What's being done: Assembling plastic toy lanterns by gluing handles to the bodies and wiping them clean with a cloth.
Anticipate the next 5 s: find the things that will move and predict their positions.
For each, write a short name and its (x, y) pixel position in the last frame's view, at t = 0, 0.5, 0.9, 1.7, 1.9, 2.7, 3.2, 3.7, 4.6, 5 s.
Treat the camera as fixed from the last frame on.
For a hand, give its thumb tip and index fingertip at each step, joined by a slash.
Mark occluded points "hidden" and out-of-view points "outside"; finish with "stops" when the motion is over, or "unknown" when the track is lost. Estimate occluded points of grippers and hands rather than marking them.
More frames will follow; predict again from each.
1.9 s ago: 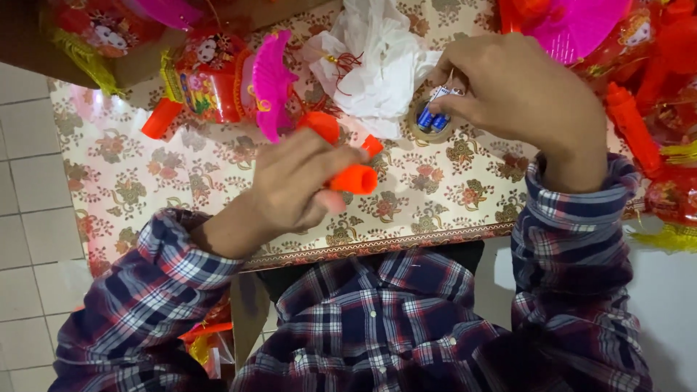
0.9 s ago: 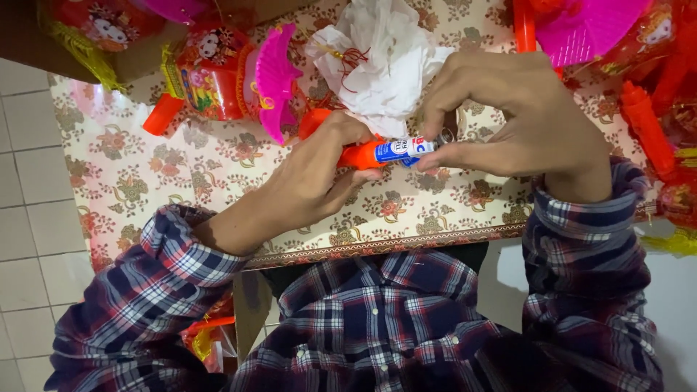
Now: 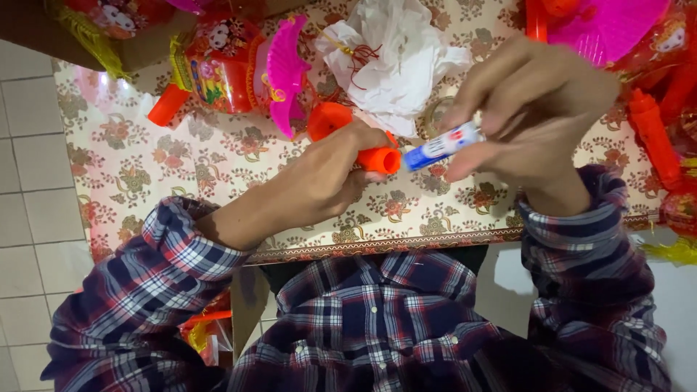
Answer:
red plastic handle tube: (370, 160) (363, 154) (368, 162) (433, 105) (427, 121) (402, 112) (393, 120) (396, 120) (404, 112) (413, 109)
red plastic handle cap: hidden hidden hidden (387, 149) (368, 138) (358, 124) (357, 125) (354, 124) (346, 120) (339, 116)
red toy lantern with pink roof and yellow tassel: (234, 70) (234, 70) (234, 70) (238, 65) (238, 64) (227, 63) (223, 65) (216, 68) (203, 82) (199, 90)
blue and white AA battery: (441, 146) (392, 151) (383, 155) (418, 100) (400, 122) hidden hidden hidden hidden hidden
left hand: (360, 167)/(381, 151) (371, 173)/(377, 139) (369, 199)/(364, 155) (380, 145)/(378, 134) (374, 147)/(371, 119) (361, 133)/(359, 110) (365, 127)/(366, 106) (360, 127)/(361, 106) (360, 126)/(356, 104) (354, 120)/(347, 98)
right hand: (453, 167)/(479, 128) (387, 183)/(397, 154) (375, 193)/(354, 134) (452, 100)/(401, 103) (412, 126)/(394, 136) (376, 120)/(368, 84) (377, 124)/(373, 114) (367, 137)/(375, 110) (388, 129)/(377, 99) (386, 121)/(401, 103)

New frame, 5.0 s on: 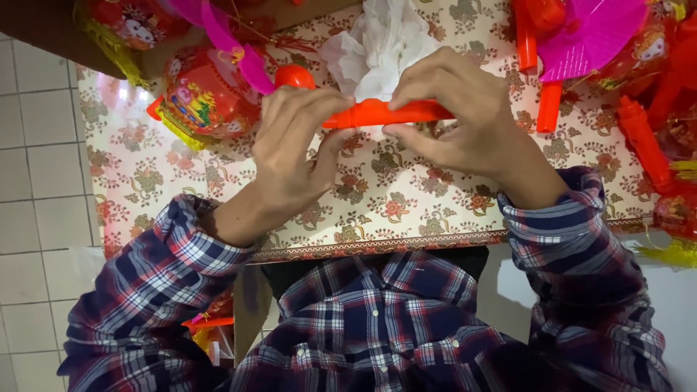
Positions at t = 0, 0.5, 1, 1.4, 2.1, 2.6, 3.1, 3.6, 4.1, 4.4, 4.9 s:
red plastic handle tube: (408, 111) (405, 100) (409, 102) (409, 95) (394, 111) (403, 137) (388, 144) (432, 67) (432, 63) (441, 48) (452, 69)
red plastic handle cap: (340, 118) (334, 116) (337, 119) (339, 118) (346, 126) (359, 144) (376, 86) (393, 30) (414, 28) (431, 22) (408, 47)
red toy lantern with pink roof and yellow tassel: (212, 93) (207, 92) (207, 92) (207, 92) (208, 96) (213, 95) (211, 104) (232, 90) (268, 91) (289, 95) (277, 93)
left hand: (354, 122)/(348, 101) (347, 121)/(339, 101) (349, 122)/(339, 105) (355, 122)/(342, 101) (355, 125)/(354, 112) (369, 143)/(369, 127) (377, 157)/(370, 131) (259, 64)/(233, 23) (284, 78)/(251, 38) (280, 71)/(282, 67) (292, 86)/(267, 28)
right hand: (384, 123)/(398, 105) (405, 100)/(407, 81) (427, 81)/(428, 71) (433, 48)/(441, 107) (396, 94)/(399, 103) (396, 113)/(418, 152) (389, 137)/(405, 159) (436, 44)/(418, 72) (416, 72)/(430, 100) (432, 58)/(431, 89) (456, 52)/(440, 94)

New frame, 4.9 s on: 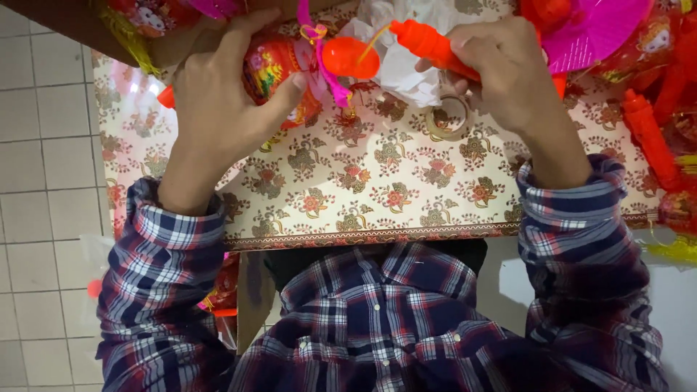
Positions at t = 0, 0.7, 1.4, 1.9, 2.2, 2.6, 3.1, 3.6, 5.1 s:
red plastic handle tube: (455, 58) (446, 43) (460, 49) (439, 67) (405, 87) (396, 92) (406, 90) (396, 88) (395, 88)
red plastic handle cap: (412, 35) (426, 21) (442, 5) (406, 40) (370, 80) (371, 90) (357, 93) (361, 94) (350, 99)
red toy lantern with pink roof and yellow tassel: (283, 78) (337, 96) (299, 66) (293, 63) (253, 15) (258, 39) stops
left hand: (297, 71)/(274, 14) (287, 65)/(323, 61) (345, 103)/(294, 24) (320, 96)/outside (354, 102)/(333, 27) (376, 82)/(352, 82) (370, 78)/(354, 71) (370, 66)/(363, 69) (385, 110)/(360, 76)
right hand: (459, 40)/(443, 82) (456, 16)/(431, 12) (470, 9)/(425, 28) (436, 51)/(415, 70) (404, 81)/(388, 77) (377, 103)/(388, 78) (392, 90)/(393, 86) (405, 80)/(397, 77) (387, 101)/(388, 57)

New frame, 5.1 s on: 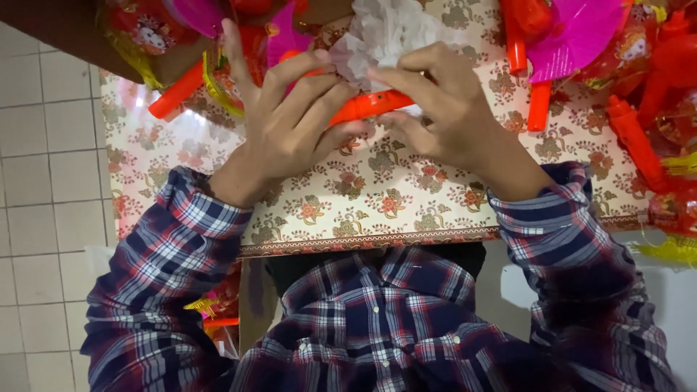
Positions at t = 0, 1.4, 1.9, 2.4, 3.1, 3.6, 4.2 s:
red plastic handle tube: (383, 102) (369, 124) (369, 144) (372, 154) (382, 103) (366, 117) (365, 113)
red plastic handle cap: (341, 113) (329, 119) (331, 117) (332, 120) (305, 111) (295, 125) (290, 120)
blue and white AA battery: hidden (472, 54) (435, 123) (437, 129) (442, 133) stops
left hand: (373, 123)/(350, 91) (373, 119)/(341, 122) (359, 103)/(359, 111) (362, 104)/(361, 118) (365, 144)/(342, 103) (319, 101)/(337, 99) (312, 101)/(340, 101)
right hand: (377, 114)/(376, 73) (490, 33)/(468, 40) (420, 143)/(441, 124) (422, 153)/(442, 130) (419, 70)/(406, 74) (402, 89)/(379, 102) (396, 100)/(374, 111)

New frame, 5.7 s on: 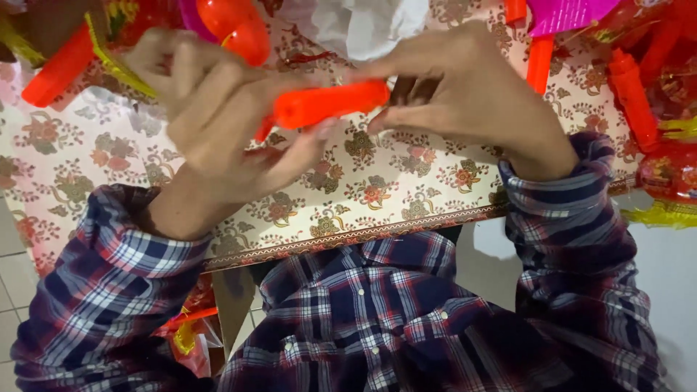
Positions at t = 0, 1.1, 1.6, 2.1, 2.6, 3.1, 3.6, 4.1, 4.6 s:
red plastic handle tube: (332, 101) (279, 70) (287, 71) (399, 76) (405, 124) (392, 103) (404, 107) (385, 100) (401, 103)
red plastic handle cap: (265, 127) (237, 124) (241, 125) (275, 133) (306, 140) (324, 117) (335, 121) (328, 108) (319, 114)
red toy lantern with pink roof and yellow tassel: (147, 30) (141, 34) (141, 34) (155, 45) stops
blue and white AA battery: hidden (430, 79) (424, 88) (441, 89) stops
left hand: (325, 115)/(304, 79) (292, 114)/(252, 100) (290, 115)/(255, 104) (379, 152)/(344, 124) (356, 189)/(321, 136) (349, 130)/(330, 101) (340, 119)/(341, 115) (350, 128)/(322, 110) (340, 117)/(340, 114)
right hand: (372, 119)/(351, 76) (424, 63)/(424, 49) (447, 90)/(449, 87) (412, 54)/(388, 59) (386, 150)/(383, 121) (372, 126)/(384, 102) (387, 113)/(381, 89) (369, 130)/(381, 100) (377, 107)/(375, 85)

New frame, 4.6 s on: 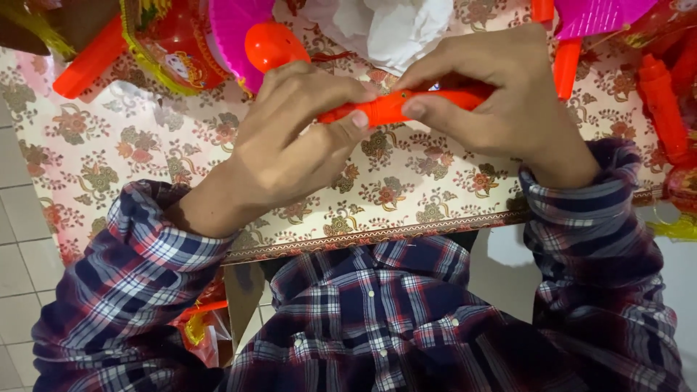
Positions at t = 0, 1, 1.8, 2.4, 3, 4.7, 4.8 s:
red plastic handle tube: (425, 105) (416, 102) (414, 60) (413, 62) (401, 58) (409, 57) (394, 66)
red plastic handle cap: (343, 113) (349, 103) (324, 83) (328, 86) (325, 82) hidden hidden
red toy lantern with pink roof and yellow tassel: (180, 44) (180, 44) (180, 44) (180, 44) (180, 44) hidden (246, 42)
left hand: (362, 117)/(364, 114) (370, 123)/(343, 99) (348, 98)/(323, 85) (351, 102)/(327, 86) (354, 100)/(327, 78) unknown
right hand: (401, 108)/(399, 86) (390, 121)/(398, 99) (445, 60)/(445, 35) (521, 15)/(471, 52) (419, 73)/(422, 38) (417, 48)/(452, 9) (401, 64)/(428, 16)

